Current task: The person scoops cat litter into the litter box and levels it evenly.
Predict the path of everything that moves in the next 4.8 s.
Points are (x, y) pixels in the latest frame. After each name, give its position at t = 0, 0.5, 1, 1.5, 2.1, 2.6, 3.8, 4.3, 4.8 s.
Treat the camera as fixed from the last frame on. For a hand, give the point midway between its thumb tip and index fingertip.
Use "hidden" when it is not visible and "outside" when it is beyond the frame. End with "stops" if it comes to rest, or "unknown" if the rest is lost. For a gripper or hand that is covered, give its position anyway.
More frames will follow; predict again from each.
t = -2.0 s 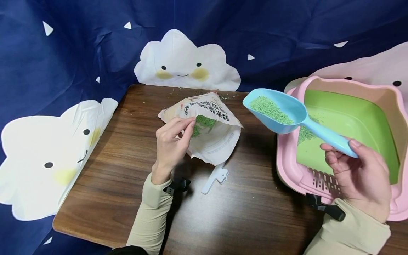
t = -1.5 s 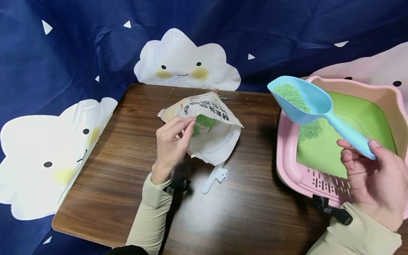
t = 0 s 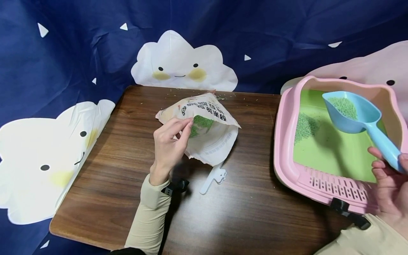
light blue plastic scoop: (362, 120) (357, 133) (354, 142) (353, 145) (350, 147) (345, 146) (353, 139) (349, 112) (343, 77)
right hand: (400, 153) (388, 156) (384, 158) (385, 159) (382, 159) (380, 159) (395, 159) unknown

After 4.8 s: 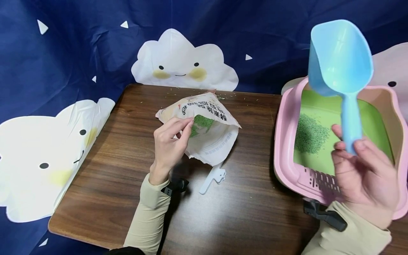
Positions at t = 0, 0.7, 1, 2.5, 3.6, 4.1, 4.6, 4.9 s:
light blue plastic scoop: (345, 77) (242, 109) (251, 125) (210, 141) (199, 133) (201, 138) stops
right hand: (355, 135) (274, 144) (295, 148) (222, 147) (204, 138) (209, 151) (209, 151) (207, 148)

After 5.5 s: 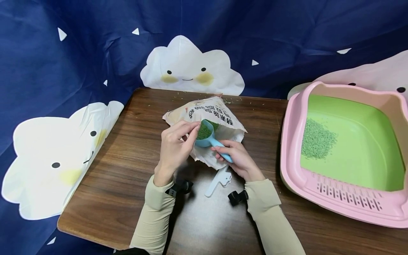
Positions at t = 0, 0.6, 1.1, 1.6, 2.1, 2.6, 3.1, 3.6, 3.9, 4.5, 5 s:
light blue plastic scoop: (209, 139) (215, 142) (223, 144) (232, 147) (241, 149) (258, 150) (286, 141) (318, 133) (332, 130) (366, 133) (381, 142)
right hand: (218, 146) (229, 152) (241, 156) (254, 158) (267, 162) (287, 166) (317, 160) (343, 156) (356, 155) (384, 157) (394, 162)

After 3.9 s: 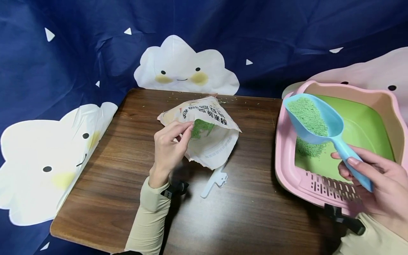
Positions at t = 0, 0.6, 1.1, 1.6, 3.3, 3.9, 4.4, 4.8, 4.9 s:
light blue plastic scoop: (325, 129) (358, 132) (373, 140) (371, 145) (377, 154) stops
right hand: (349, 154) (376, 155) (385, 160) (383, 163) (382, 169) (387, 171) (385, 169) (385, 168) (389, 169)

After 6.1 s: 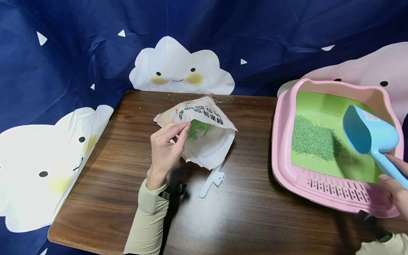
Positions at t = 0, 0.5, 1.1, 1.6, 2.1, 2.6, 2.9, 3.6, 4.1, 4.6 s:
light blue plastic scoop: (375, 140) (371, 136) (364, 130) (338, 132) (296, 150) (254, 163) (232, 157) (219, 139) (216, 139) (212, 136)

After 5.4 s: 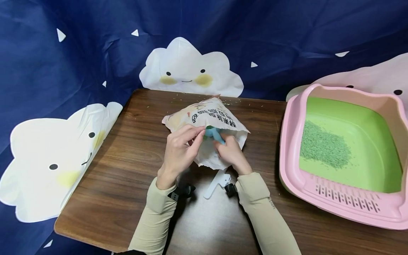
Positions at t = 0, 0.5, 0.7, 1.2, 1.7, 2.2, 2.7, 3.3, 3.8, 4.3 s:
light blue plastic scoop: (213, 133) (214, 135) (213, 135) (212, 134) (211, 134) (211, 136) (212, 136) (217, 139) (221, 144) (225, 146)
left hand: (210, 130) (207, 128) (207, 128) (207, 128) (206, 128) (205, 128) (205, 128) (203, 126) stops
right hand: (219, 142) (218, 144) (216, 143) (216, 143) (215, 144) (218, 149) (216, 148) (227, 154) (235, 160) (243, 162)

